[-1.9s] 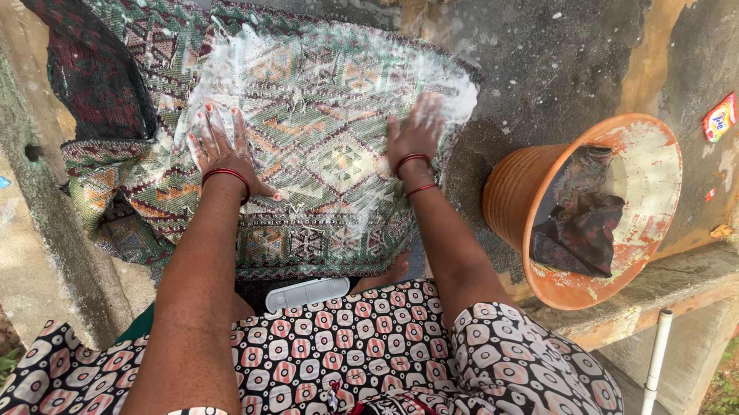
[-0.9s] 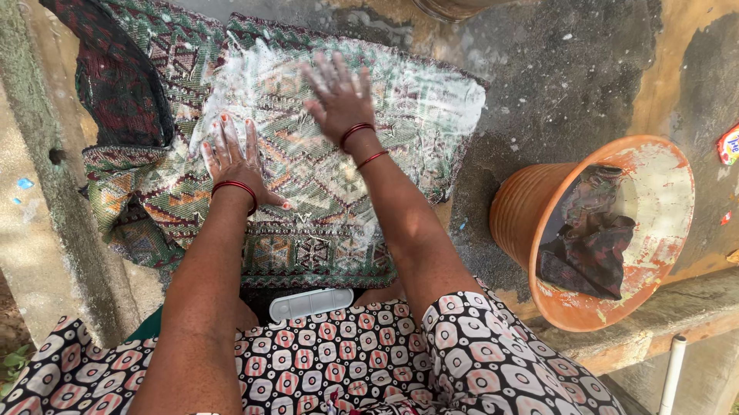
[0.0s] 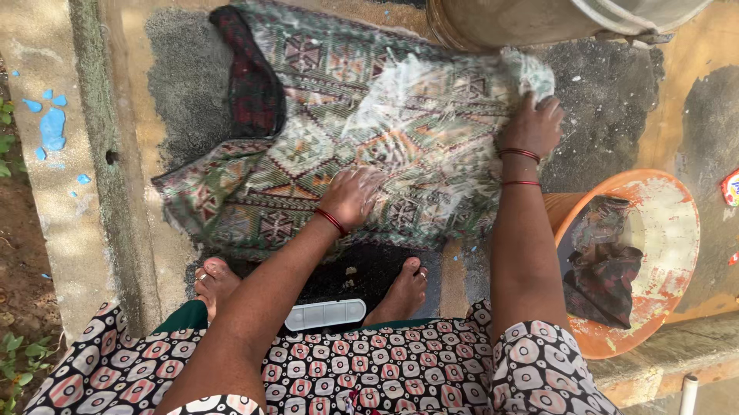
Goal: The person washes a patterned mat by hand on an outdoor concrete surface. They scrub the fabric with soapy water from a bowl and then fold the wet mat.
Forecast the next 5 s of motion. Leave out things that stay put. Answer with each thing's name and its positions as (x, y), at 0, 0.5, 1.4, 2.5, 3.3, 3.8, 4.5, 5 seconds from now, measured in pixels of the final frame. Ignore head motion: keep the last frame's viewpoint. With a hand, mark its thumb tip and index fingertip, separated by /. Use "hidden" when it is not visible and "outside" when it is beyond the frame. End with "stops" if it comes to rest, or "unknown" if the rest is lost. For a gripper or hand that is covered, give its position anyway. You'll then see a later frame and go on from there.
green patterned woven mat: (372, 150) (398, 149) (386, 147) stops
left hand: (365, 194)/(370, 172) (227, 144)/(214, 118) (312, 219)/(279, 172) (305, 250)/(280, 171) (308, 249)/(282, 170) (309, 249)/(280, 170) (306, 250)/(278, 171) (304, 252)/(276, 176)
right hand: (520, 118)/(527, 98) (306, 183)/(312, 144) (387, 100)/(415, 80) (373, 167)/(379, 139) (420, 143)/(446, 122) (400, 137)/(422, 112) (414, 92)/(435, 70) (250, 121)/(268, 80)

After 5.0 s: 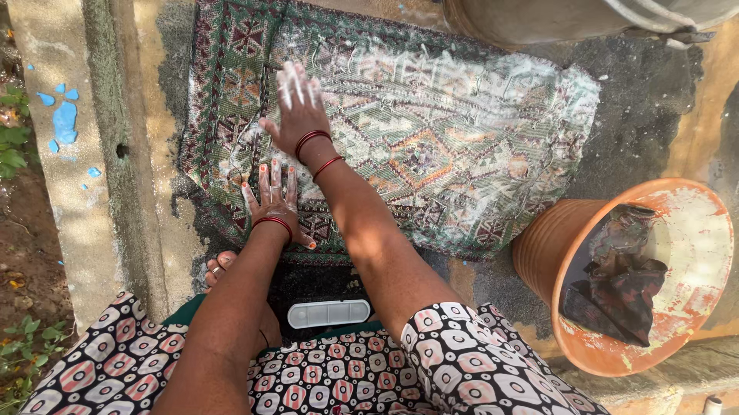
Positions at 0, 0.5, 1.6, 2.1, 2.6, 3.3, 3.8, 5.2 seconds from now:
left hand: (313, 251)/(290, 172) (316, 246)/(296, 164) (318, 248)/(296, 166) (317, 249)/(295, 166) (362, 210)/(334, 172) (340, 180)/(313, 147) (273, 143)/(247, 108) (418, 224)/(411, 179)
right hand: (267, 114)/(289, 72) (437, 110)/(468, 93) (399, 203)/(402, 169) (323, 226)/(323, 187) (408, 149)/(431, 117) stops

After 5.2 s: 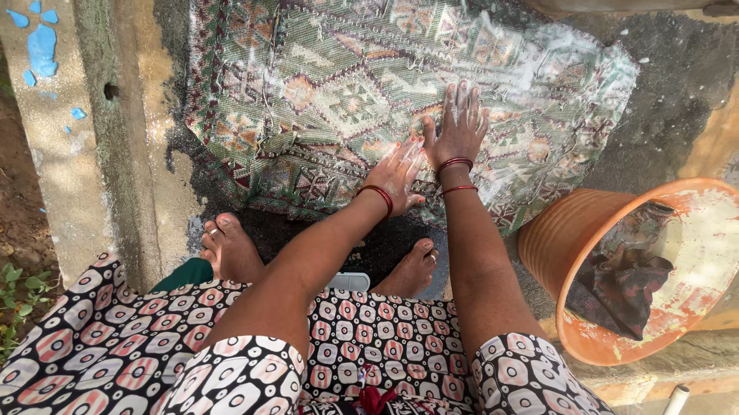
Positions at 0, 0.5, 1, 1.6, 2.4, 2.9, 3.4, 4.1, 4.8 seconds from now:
green patterned woven mat: (418, 120) (418, 120) (421, 115) (419, 117) (373, 98) stops
left hand: (425, 192)/(423, 144) (277, 88)/(235, 49) (305, 107)/(245, 68) (251, 75)/(225, 74) (362, 188)/(350, 103) (350, 196)/(349, 105) (353, 199)/(350, 107) (351, 197)/(350, 104) (348, 198)/(351, 119)
right hand: (424, 116)/(450, 85) (427, 120)/(451, 88) (425, 116)/(450, 83) (411, 123)/(434, 93) (430, 126)/(446, 98) (370, 153)/(378, 121) (372, 125)/(396, 94) (356, 182)/(364, 147) (323, 113)/(337, 77)

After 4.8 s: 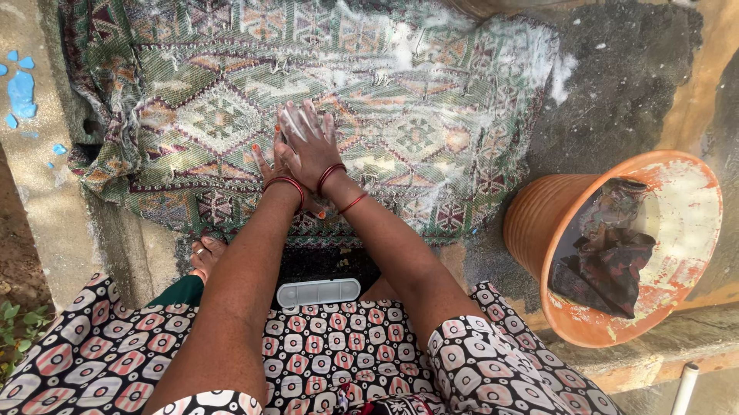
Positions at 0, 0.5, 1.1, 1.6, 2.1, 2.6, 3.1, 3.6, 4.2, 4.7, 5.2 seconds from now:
left hand: (321, 221)/(314, 144) (322, 222)/(308, 133) (323, 221)/(310, 133) (323, 224)/(307, 137) (321, 222)/(307, 134) (350, 193)/(325, 146) (296, 139)/(268, 97) (376, 235)/(382, 198) (360, 227)/(349, 186) (264, 156)/(233, 113) (378, 215)/(380, 172)
right hand: (284, 144)/(292, 108) (411, 130)/(443, 116) (427, 105)/(458, 92) (426, 71)/(448, 45) (344, 199)/(338, 168) (420, 136)/(449, 111) stops

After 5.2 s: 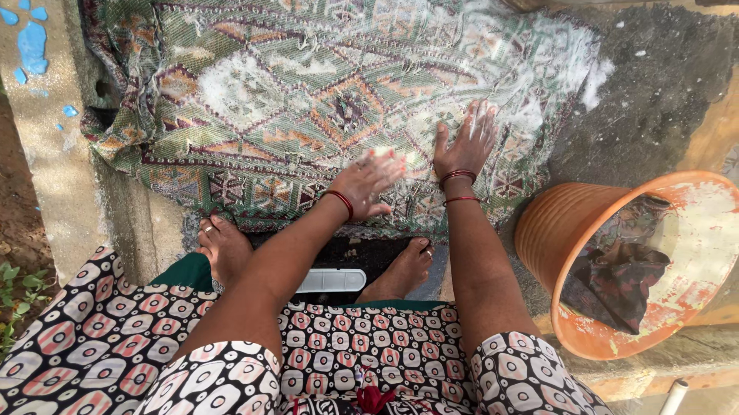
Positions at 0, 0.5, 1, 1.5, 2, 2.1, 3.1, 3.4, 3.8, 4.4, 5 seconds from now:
left hand: (393, 208)/(400, 164) (363, 162)/(342, 114) (298, 68)/(273, 18) (403, 213)/(411, 177) (337, 138)/(310, 103) (376, 174)/(363, 134) (394, 204)/(403, 169) (288, 87)/(255, 47) (386, 220)/(396, 185) (362, 176)/(344, 137) (248, 103)/(204, 77)

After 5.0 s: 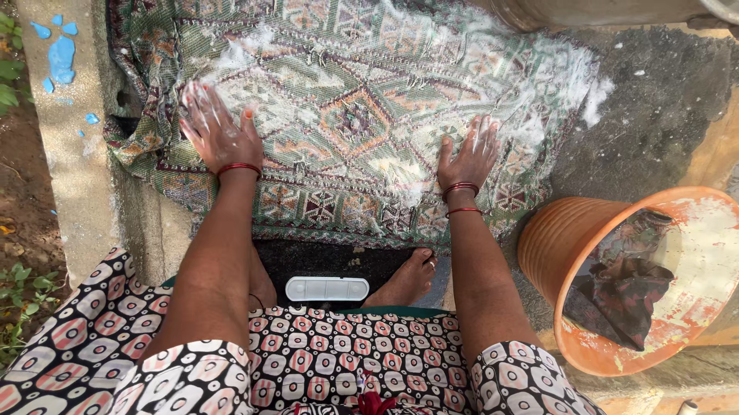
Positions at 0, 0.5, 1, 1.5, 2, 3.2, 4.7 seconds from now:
left hand: (254, 110)/(213, 84) (345, 170)/(338, 129) (387, 205)/(383, 164) (304, 105)/(270, 67) (367, 165)/(362, 125) (357, 125)/(325, 83) (314, 168)/(254, 92)
right hand: (447, 140)/(477, 118) (448, 140)/(478, 117) (448, 141)/(478, 118) (449, 141)/(479, 119) (450, 139)/(480, 118) (450, 142)/(481, 120) (437, 127)/(470, 114)

